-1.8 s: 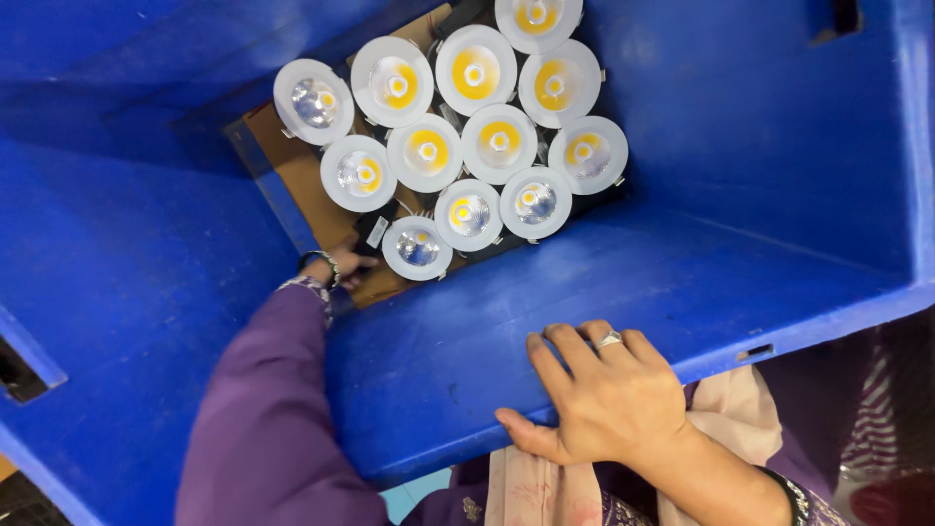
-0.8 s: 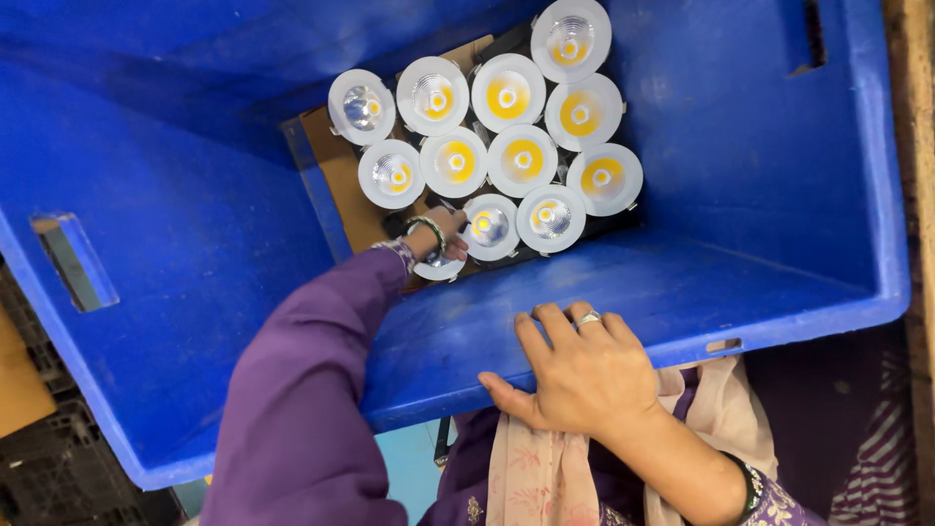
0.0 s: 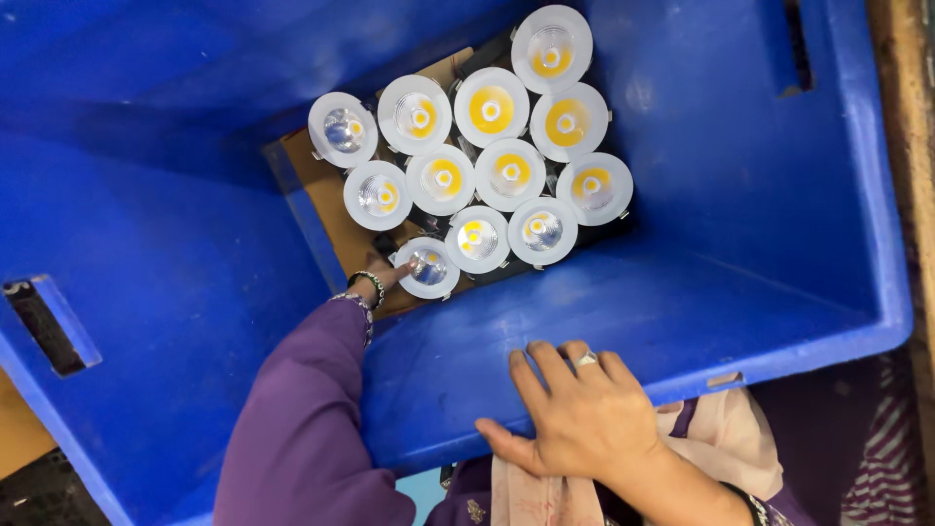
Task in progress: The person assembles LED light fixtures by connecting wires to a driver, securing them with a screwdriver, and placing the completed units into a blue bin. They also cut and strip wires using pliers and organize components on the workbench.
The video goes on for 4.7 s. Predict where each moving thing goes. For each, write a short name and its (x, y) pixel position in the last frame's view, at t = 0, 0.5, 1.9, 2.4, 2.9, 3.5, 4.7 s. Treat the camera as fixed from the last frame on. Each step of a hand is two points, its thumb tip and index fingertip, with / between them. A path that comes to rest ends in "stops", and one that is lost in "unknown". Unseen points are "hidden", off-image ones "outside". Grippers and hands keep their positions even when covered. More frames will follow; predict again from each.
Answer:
left hand: (424, 259)/(406, 261) (424, 232)/(417, 216) unknown
right hand: (485, 417)/(521, 353) (483, 407)/(520, 345) (678, 499)/(676, 484) outside outside outside outside

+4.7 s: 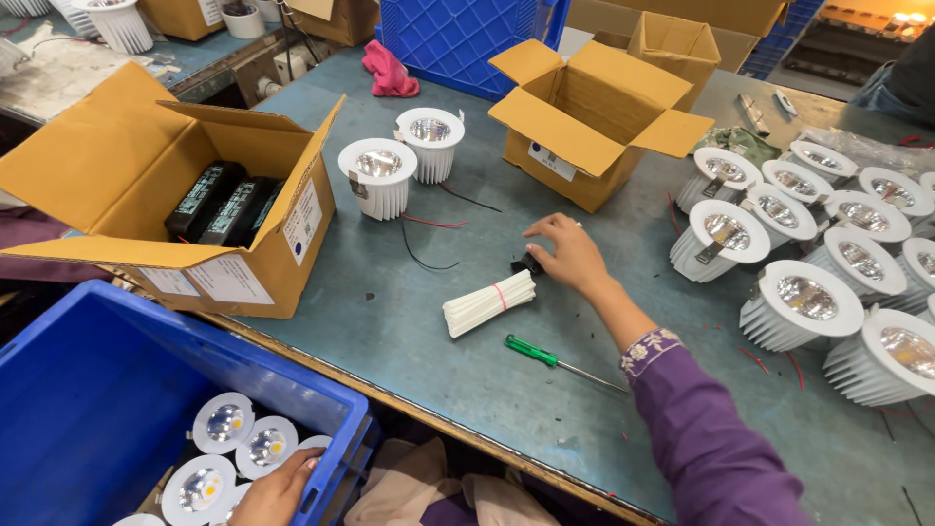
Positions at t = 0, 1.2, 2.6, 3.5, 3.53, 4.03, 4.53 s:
white LED downlight: (430, 143) (451, 149) (656, 241) stops
white LED downlight: (378, 177) (378, 177) (378, 177) (406, 184) (406, 182) (606, 214) (727, 346)
left hand: (314, 458)/(317, 442) (388, 489)/(382, 442) (383, 490)/(371, 438) (383, 478)/(368, 452) (382, 476)/(367, 451) (375, 473)/(364, 443) (385, 454)/(380, 416)
right hand: (529, 249)/(528, 236) (455, 157)/(463, 146) (525, 226)/(565, 184) (426, 172)/(433, 172) (429, 170)/(434, 172) (655, 225)/(648, 217) (743, 375)/(757, 357)

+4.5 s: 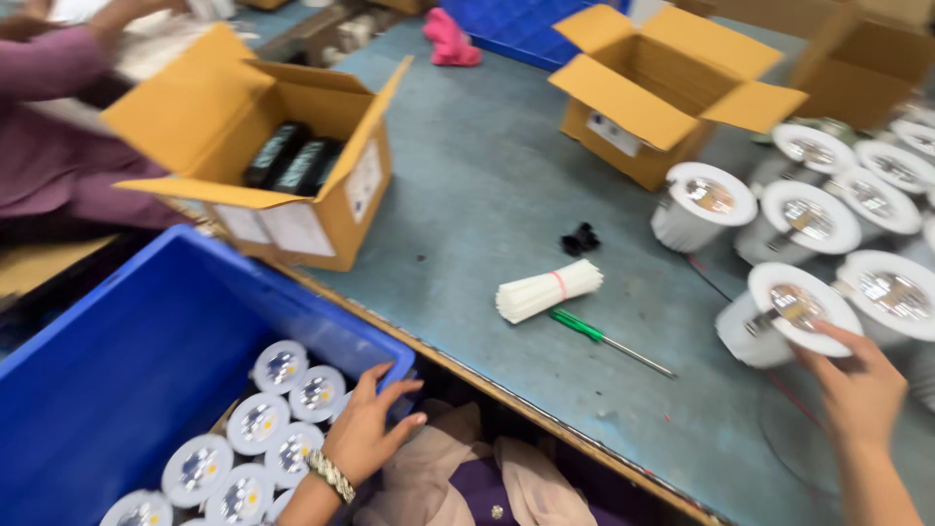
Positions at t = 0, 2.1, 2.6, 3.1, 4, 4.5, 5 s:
white LED downlight: (782, 316) (824, 326) stops
black LED driver: hidden hidden (455, 272) (479, 270) (466, 283) stops
right hand: (798, 346)/(816, 328) (656, 371)/(658, 327) (644, 390)/(642, 341) (634, 382)/(632, 338) (623, 415)/(621, 389) stops

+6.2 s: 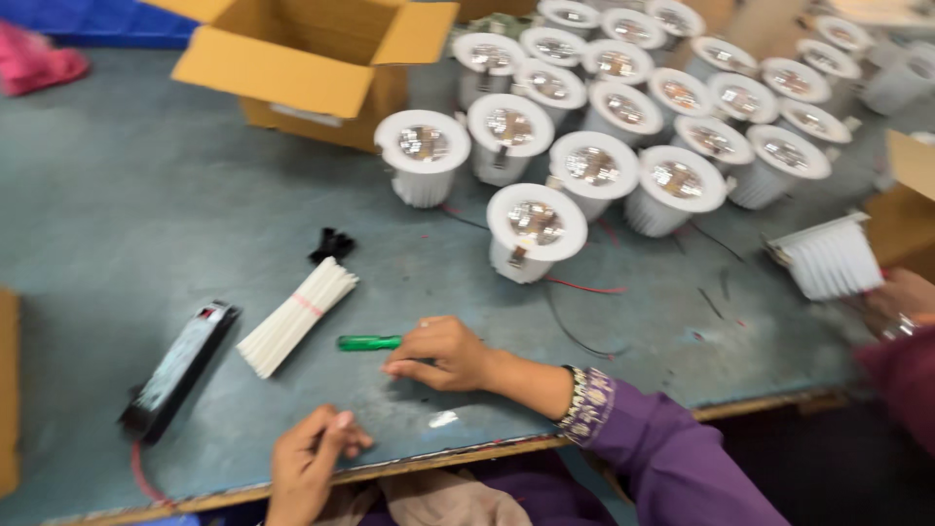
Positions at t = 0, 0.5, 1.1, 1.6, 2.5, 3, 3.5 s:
left hand: (345, 419)/(352, 439) (354, 424)/(348, 404) (343, 435)/(341, 456) (560, 454)/(566, 401) (578, 458)/(599, 384) unknown
right hand: (394, 373)/(391, 370) (402, 375)/(403, 366) (390, 411)/(393, 401) (388, 423)/(387, 400) (933, 361)/outside outside (884, 311)/(859, 292)

